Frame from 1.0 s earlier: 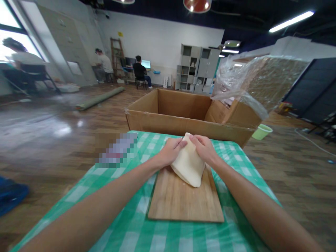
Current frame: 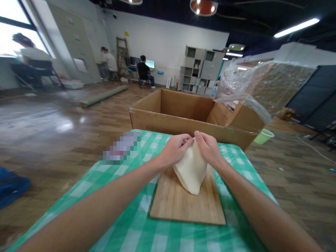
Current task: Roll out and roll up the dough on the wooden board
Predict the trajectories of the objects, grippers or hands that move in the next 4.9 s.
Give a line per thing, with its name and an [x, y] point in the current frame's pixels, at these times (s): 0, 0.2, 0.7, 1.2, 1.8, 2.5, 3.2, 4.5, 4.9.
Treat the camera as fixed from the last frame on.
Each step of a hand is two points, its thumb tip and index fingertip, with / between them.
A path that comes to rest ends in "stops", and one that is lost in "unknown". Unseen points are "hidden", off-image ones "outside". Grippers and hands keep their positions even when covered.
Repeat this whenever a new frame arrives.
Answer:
pale sheet of dough: [191, 167] [191, 166] [197, 156] [193, 153] [200, 153] [202, 159] [199, 164] [205, 157] [198, 167]
left hand: [195, 140]/[192, 149] [194, 139]/[193, 147] [194, 141]/[191, 151] [193, 136]/[192, 135] [196, 135]/[196, 141] [200, 143]/[195, 150] [202, 144]/[198, 154] [204, 142]/[203, 146] [202, 145]/[195, 153]
right hand: [196, 133]/[199, 145] [197, 132]/[201, 145] [203, 129]/[204, 138] [198, 138]/[197, 141] [201, 132]/[206, 143] [203, 126]/[206, 141] [196, 133]/[209, 149] [204, 127]/[212, 146] [193, 137]/[204, 149]

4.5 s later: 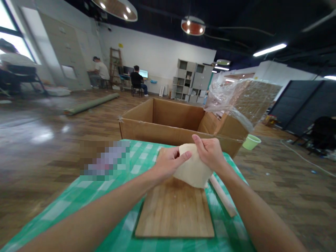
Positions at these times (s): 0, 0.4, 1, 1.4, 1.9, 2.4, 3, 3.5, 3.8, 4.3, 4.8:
pale sheet of dough: [193, 167] [187, 177] [188, 171] [181, 167] [180, 165] [189, 160] [180, 158] [177, 175] [177, 175] [177, 178] [178, 178]
left hand: [192, 151]/[193, 156] [191, 155]/[185, 163] [193, 157]/[188, 164] [187, 148]/[182, 158] [185, 150]/[179, 155] [190, 155]/[187, 150] [178, 148]/[179, 148] [175, 163]/[170, 159] [173, 157]/[168, 156] [178, 165]/[178, 160] [177, 170]/[176, 158]
right hand: [192, 138]/[200, 155] [182, 147]/[193, 159] [192, 136]/[196, 150] [189, 142]/[192, 154] [191, 139]/[197, 156] [199, 132]/[201, 147] [186, 142]/[182, 151] [184, 164]/[188, 157] [182, 155]/[183, 155] [178, 163]/[174, 156] [178, 167]/[174, 159]

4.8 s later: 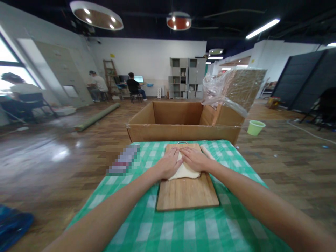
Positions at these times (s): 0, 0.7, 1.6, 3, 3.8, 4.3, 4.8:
wooden rolling pin: [212, 158] [212, 158] [181, 149] stops
left hand: [182, 161]/[180, 151] [169, 180]/[172, 172] [175, 145]/[172, 149] stops
right hand: [183, 157]/[178, 152] [211, 164]/[215, 160] [189, 150]/[190, 151] [188, 143]/[190, 147] [186, 145]/[186, 147] stops

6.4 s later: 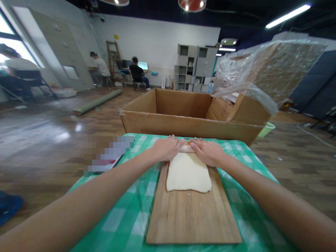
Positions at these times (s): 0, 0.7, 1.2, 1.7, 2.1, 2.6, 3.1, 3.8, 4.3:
wooden rolling pin: [187, 149] [187, 155] [186, 169] [190, 155] [190, 177] [193, 166] [193, 183] [197, 195] [196, 207]
left hand: [183, 144]/[180, 145] [183, 152]/[180, 150] [187, 186]/[181, 159] [184, 150]/[184, 147] [188, 196]/[182, 165] [188, 167]/[182, 154] [186, 168]/[176, 152] [190, 200]/[180, 168] [190, 232]/[183, 184]
right hand: [192, 146]/[191, 142] [193, 156]/[190, 148] [196, 196]/[196, 163] [194, 148]/[193, 148] [201, 205]/[200, 169] [199, 153]/[197, 154] [206, 187]/[201, 162] [208, 211]/[207, 172] [213, 245]/[210, 191]

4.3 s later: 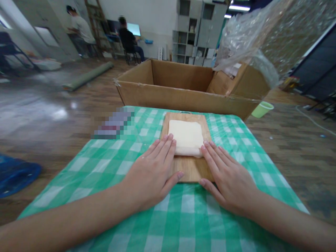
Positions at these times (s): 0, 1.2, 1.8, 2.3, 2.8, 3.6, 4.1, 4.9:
pale sheet of dough: [186, 137] [186, 137] [185, 138] [186, 134] [192, 118] [188, 145] stops
wooden rolling pin: [187, 151] [189, 166] [235, 142] [236, 148] [236, 148] [233, 139] [185, 124] [187, 124]
left hand: [183, 173]/[178, 144] [181, 166]/[184, 147] [181, 131]/[175, 126] [188, 121]/[183, 116] [182, 123]/[183, 120] [169, 129]/[172, 129] [180, 113]/[174, 120] [175, 118]/[171, 123]
right hand: [199, 182]/[201, 148] [208, 177]/[200, 168] [248, 155]/[246, 153] [232, 141]/[233, 136] unknown

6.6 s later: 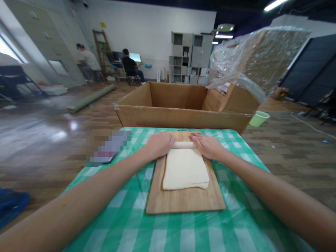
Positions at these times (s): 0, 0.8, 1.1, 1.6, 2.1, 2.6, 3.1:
wooden rolling pin: [183, 145] [182, 156] [185, 150] [184, 143] [184, 152] [183, 147] [183, 155]
left hand: [172, 139]/[169, 142] [178, 162]/[171, 146] [177, 148]/[174, 140] [175, 138]/[176, 136] [178, 155]/[174, 144] [177, 144]/[176, 141] [178, 160]/[176, 144]
right hand: [194, 140]/[191, 139] [198, 170]/[193, 150] [195, 149]/[190, 142] [191, 137]/[192, 138] [195, 159]/[191, 144] [191, 145]/[191, 142] [194, 166]/[192, 147]

